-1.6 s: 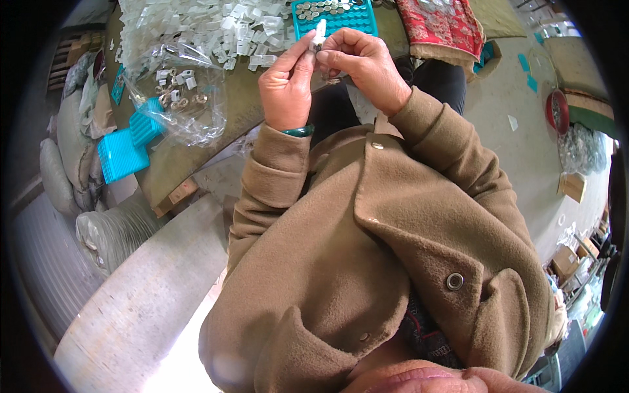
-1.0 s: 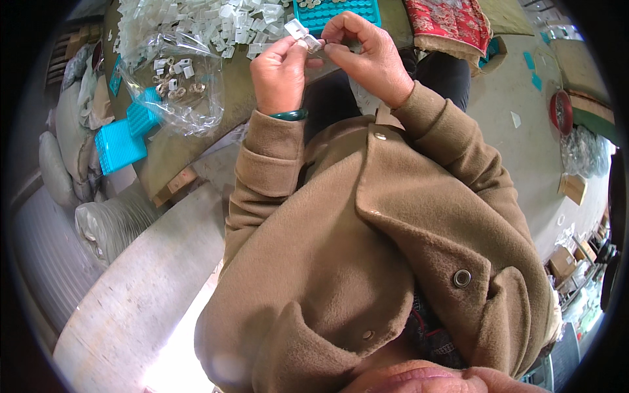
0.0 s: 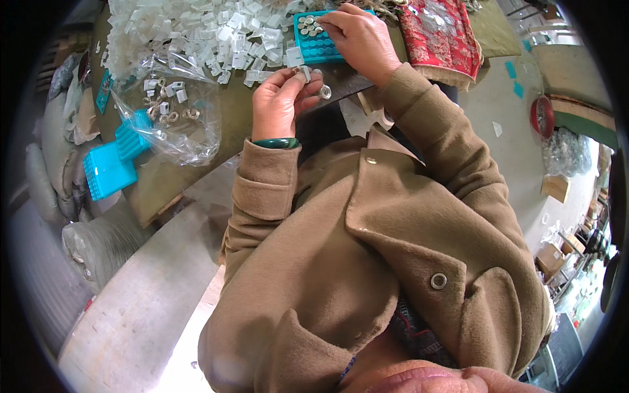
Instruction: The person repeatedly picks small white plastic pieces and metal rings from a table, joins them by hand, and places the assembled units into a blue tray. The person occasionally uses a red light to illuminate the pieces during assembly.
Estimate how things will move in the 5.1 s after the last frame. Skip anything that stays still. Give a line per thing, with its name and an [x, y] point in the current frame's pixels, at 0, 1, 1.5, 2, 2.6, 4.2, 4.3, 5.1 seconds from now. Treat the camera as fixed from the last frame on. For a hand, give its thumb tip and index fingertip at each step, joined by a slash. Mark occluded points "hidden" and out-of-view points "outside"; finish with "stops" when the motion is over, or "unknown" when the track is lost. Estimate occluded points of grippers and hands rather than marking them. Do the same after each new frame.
small white plastic battery case: [300, 66] [292, 57] [297, 53] [308, 59] [306, 54] [339, 71] [339, 73] [378, 89]
coiled LED wire with circuit board: [325, 91] [318, 86] [323, 88] [328, 91] [325, 95] [348, 106] [351, 106] [380, 112]
left hand: [300, 75]/[305, 68] [292, 66]/[295, 60] [299, 74]/[300, 62] [301, 66]/[312, 64] [307, 69]/[312, 63] [325, 70]/[335, 72] [323, 68]/[333, 70] [376, 92]/[383, 88]
right hand: [330, 26]/[327, 23] [315, 45]/[316, 35] [310, 67]/[308, 61] [351, 24]/[348, 23] [321, 52]/[319, 43] [346, 67]/[324, 61] [346, 71]/[324, 61] [410, 80]/[407, 68]

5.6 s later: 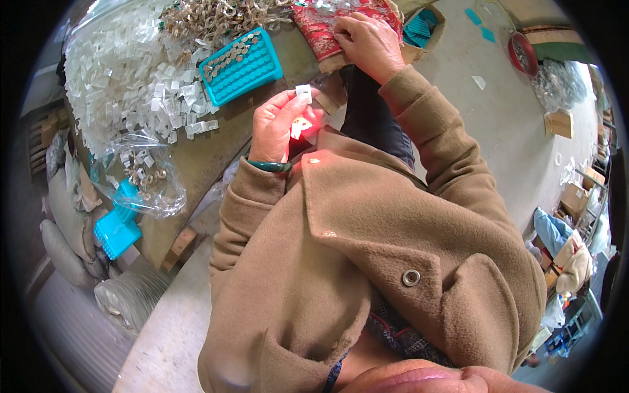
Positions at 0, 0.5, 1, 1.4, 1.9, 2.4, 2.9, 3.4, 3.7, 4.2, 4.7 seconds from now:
small white plastic battery case: [304, 94] [286, 88] [256, 98] [252, 104] [239, 107] [207, 126] [194, 126] [190, 128] hidden hidden hidden
coiled LED wire with circuit board: [300, 127] [290, 128] [271, 137] [257, 139] [241, 141] [228, 143] [216, 131] [209, 137] [219, 149] [246, 155] hidden
coiled LED wire with circuit board: hidden hidden hidden hidden hidden hidden [188, 93] [189, 101] [213, 125] [225, 134] [249, 115]
left hand: [300, 98]/[314, 92] [268, 89]/[293, 84] [239, 99]/[262, 90] [239, 102]/[257, 99] [234, 107]/[244, 107] [194, 115]/[204, 111] [177, 109]/[192, 98] [178, 107]/[189, 98] [191, 116]/[199, 107] [211, 117]/[221, 116] [242, 113]/[240, 112]
right hand: [335, 35]/[340, 29] [318, 49]/[305, 38] [263, 88]/[257, 88] [256, 98]/[253, 97] [248, 105]/[242, 102] [190, 50]/[207, 43] [199, 88]/[205, 84] [199, 93]/[202, 88] [222, 119]/[226, 111] [225, 104]/[211, 96] [243, 106]/[242, 104]

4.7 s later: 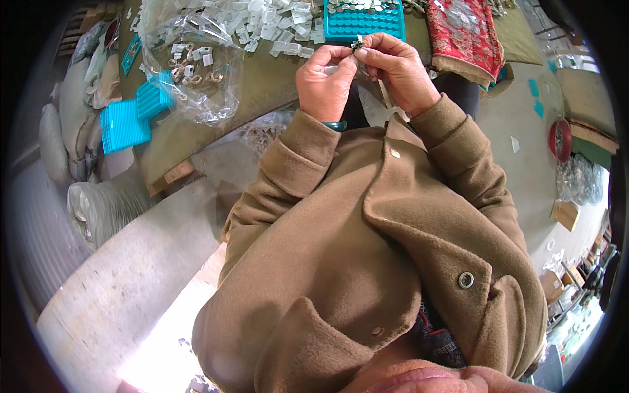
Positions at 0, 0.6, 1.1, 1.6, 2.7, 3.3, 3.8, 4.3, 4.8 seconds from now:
coiled LED wire with circuit board: hidden hidden [297, 84] [330, 99] [336, 89] [338, 91] [347, 92] [346, 93] [343, 84]
coiled LED wire with circuit board: [361, 61] [344, 73] [348, 84] [356, 85] [356, 81] [342, 77] [365, 58] [368, 54] [359, 57]
small white plastic battery case: [286, 48] [297, 50] [280, 43] [337, 40] [343, 32] [346, 31] [330, 38] [331, 37] [324, 30]
left hand: [354, 56]/[352, 54] [288, 44]/[280, 60] [278, 39]/[278, 43] [328, 52]/[331, 41] [336, 49]/[334, 35] [338, 47]/[338, 37] [320, 39]/[329, 39] [316, 39]/[325, 37] [327, 42]/[332, 37]
right hand: [362, 51]/[360, 48] [347, 58]/[348, 57] [333, 58]/[336, 61] [348, 49]/[346, 53] [349, 51]/[349, 53] [349, 52]/[348, 51] [362, 52]/[360, 45] [354, 53]/[355, 42] [365, 7]/[365, 7]

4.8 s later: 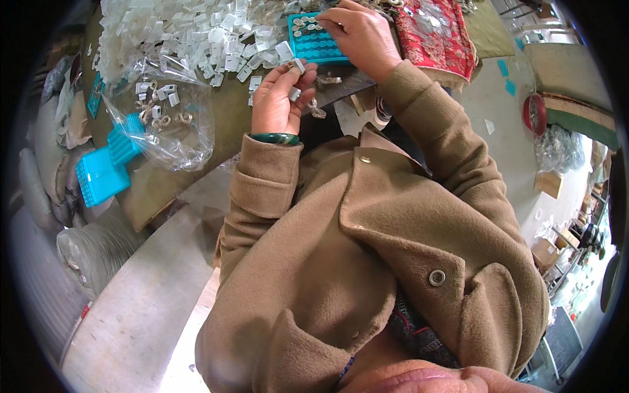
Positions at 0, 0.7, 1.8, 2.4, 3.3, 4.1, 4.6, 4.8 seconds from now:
small white plastic battery case: [294, 94] [287, 94] hidden [280, 96] hidden hidden [317, 108] [321, 113]
coiled LED wire with circuit board: [316, 110] [308, 110] [306, 115] [301, 112] [320, 120] [332, 129] [340, 136] [343, 135]
coiled LED wire with circuit board: [329, 80] [324, 79] [316, 86] [308, 84] [330, 92] [344, 102] [352, 108] [352, 102]
small white plastic battery case: [291, 58] [288, 56] [295, 53] [281, 59] [303, 57] [316, 59] [334, 72] [332, 76]
left hand: [295, 68]/[299, 61] [287, 68]/[292, 61] [297, 72]/[297, 63] [277, 68]/[282, 64] [306, 74]/[310, 65] [312, 75]/[318, 65] [316, 78]/[325, 71] [315, 74]/[323, 70]
right hand: [331, 25]/[332, 25] [311, 32]/[310, 28] [307, 67]/[304, 61] [310, 37]/[292, 25] [320, 63]/[312, 53] [321, 61]/[318, 61] [337, 62]/[319, 68] [336, 71]/[318, 65]

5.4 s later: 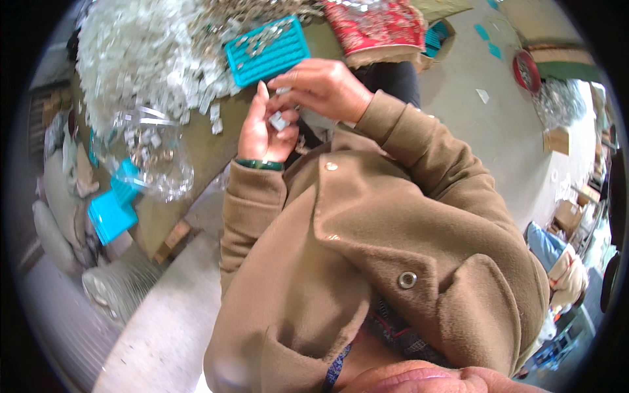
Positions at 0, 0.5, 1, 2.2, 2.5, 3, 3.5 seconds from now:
small white plastic battery case: [278, 121] [294, 110] [296, 115] [276, 120] hidden hidden hidden
coiled LED wire with circuit board: [308, 114] [316, 119] [313, 128] [299, 118] [291, 127] [277, 133] [221, 137]
small white plastic battery case: [282, 91] [302, 80] [304, 84] [280, 81] [277, 87] [264, 94] hidden
left hand: [264, 87]/[281, 85] [299, 82]/[310, 76] [300, 83]/[314, 81] [264, 83]/[281, 81] [268, 86]/[282, 87] [251, 92]/[267, 99] [190, 107]/[195, 102]
right hand: [289, 98]/[278, 86] [369, 22]/[368, 17] [367, 25]/[368, 20] [290, 73]/[288, 69] [287, 80]/[284, 76] [272, 86]/[267, 83] [238, 39]/[235, 36]

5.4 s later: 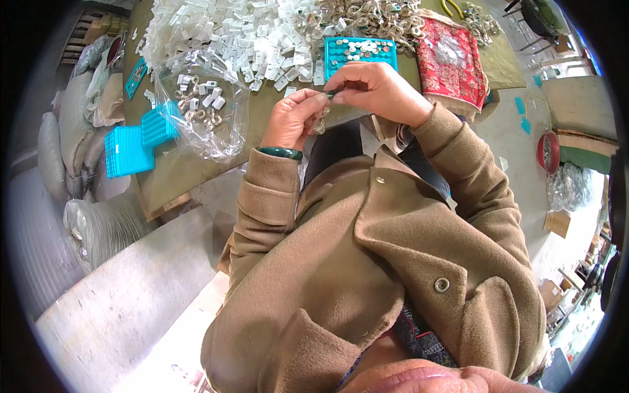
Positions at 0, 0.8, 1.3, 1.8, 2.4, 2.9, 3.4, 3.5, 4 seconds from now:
coiled LED wire with circuit board: [320, 118] [355, 101] [347, 134] [337, 124] [345, 126] [350, 115] [358, 121] stops
small white plastic battery case: hidden hidden hidden hidden hidden [304, 77] [332, 77] stops
left hand: [322, 95]/[324, 98] [350, 107]/[349, 105] [285, 102]/[277, 104] [305, 102]/[293, 102] [321, 85]/[309, 82] [308, 85]/[302, 77] [333, 95]/[331, 79] stops
right hand: [339, 97]/[331, 89] [358, 94]/[358, 93] [339, 111]/[342, 112] [327, 108]/[329, 107] [337, 107]/[338, 106] [339, 93]/[341, 96] [350, 91]/[347, 96] [349, 92]/[347, 96] [343, 95]/[341, 97]

